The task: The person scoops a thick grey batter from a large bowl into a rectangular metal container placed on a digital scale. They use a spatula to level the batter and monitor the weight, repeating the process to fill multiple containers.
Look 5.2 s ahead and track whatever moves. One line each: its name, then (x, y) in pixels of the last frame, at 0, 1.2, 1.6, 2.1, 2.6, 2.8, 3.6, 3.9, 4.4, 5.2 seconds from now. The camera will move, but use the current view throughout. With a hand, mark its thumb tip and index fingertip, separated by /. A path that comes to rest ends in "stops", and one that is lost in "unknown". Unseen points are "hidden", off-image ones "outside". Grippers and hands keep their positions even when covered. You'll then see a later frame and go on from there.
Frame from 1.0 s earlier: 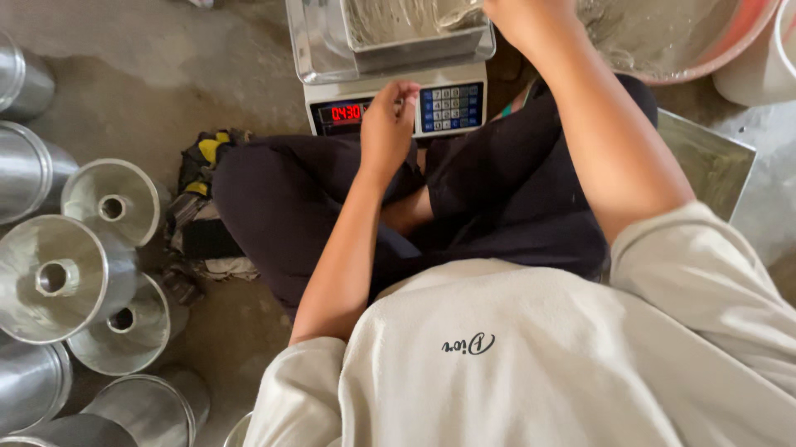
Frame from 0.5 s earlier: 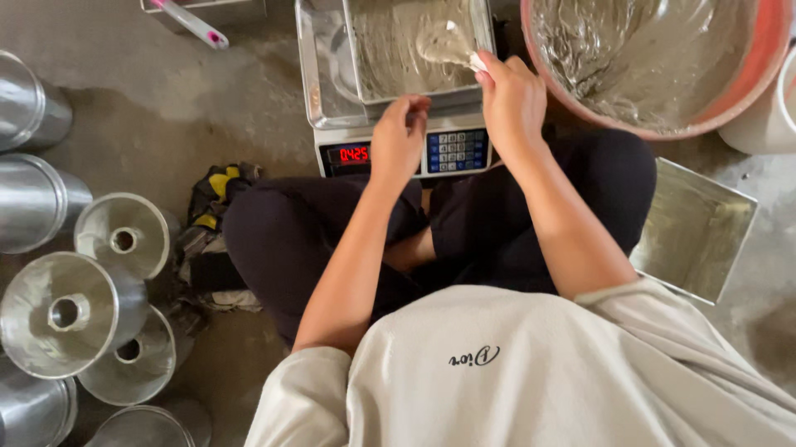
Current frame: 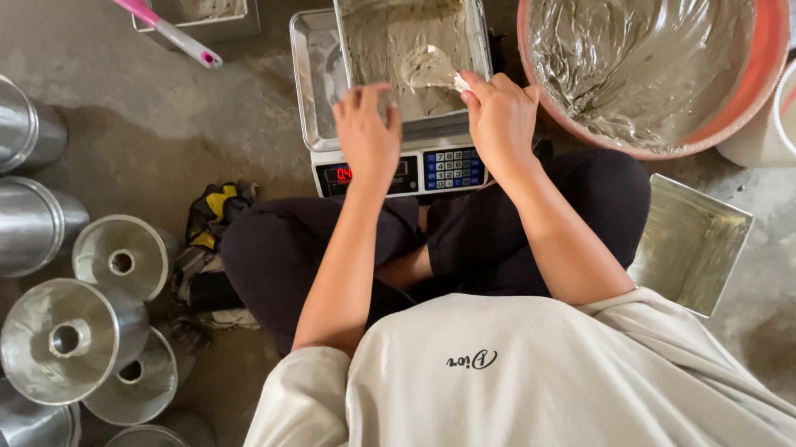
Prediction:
square metal pan with batter: (410, 56) outside hidden hidden hidden hidden hidden hidden hidden hidden
greased square metal pan: (688, 245) (688, 245) (688, 245) (688, 245) (688, 245) (688, 245) (656, 210) (633, 207) (729, 218) (391, 53)
white batter-coated spoon: (439, 72) outside hidden hidden hidden (610, 61) (781, 206) (773, 199) outside (469, 7)
left hand: (390, 109)/(385, 91) (400, 7)/(397, 8) unknown
right hand: (467, 93)/(462, 75) outside unknown

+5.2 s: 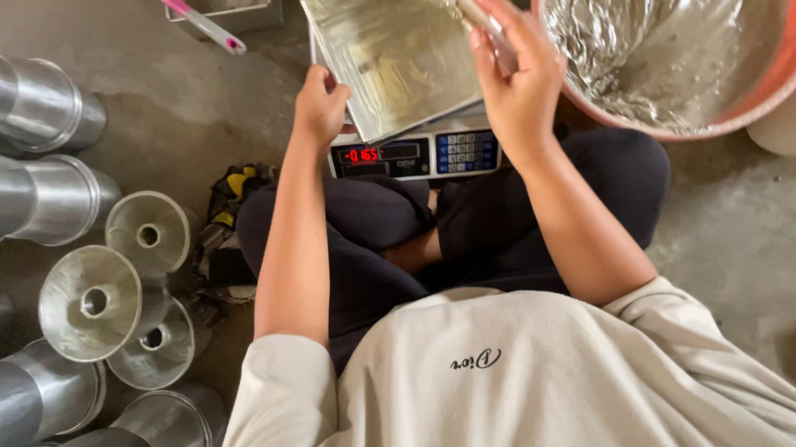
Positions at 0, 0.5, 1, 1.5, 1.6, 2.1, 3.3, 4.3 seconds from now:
white batter-coated spoon: (470, 12) (444, 18) (501, 38) (491, 42) (490, 42) (627, 49) (607, 37) (554, 57)
left hand: (348, 91)/(340, 87) (352, 71)/(342, 66) (463, 182)/(471, 167) (468, 184)/(476, 173) (466, 184)/(476, 173) (478, 176)/(484, 165) (526, 93)/(525, 81) (504, 128)/(512, 116)
right hand: (482, 32)/outside (472, 54)/(474, 27) (505, 53)/(513, 31) (502, 62)/(507, 39) (503, 61)/(511, 39) (664, 64)/(656, 50) (647, 55)/(644, 50) (573, 72)/(568, 74)

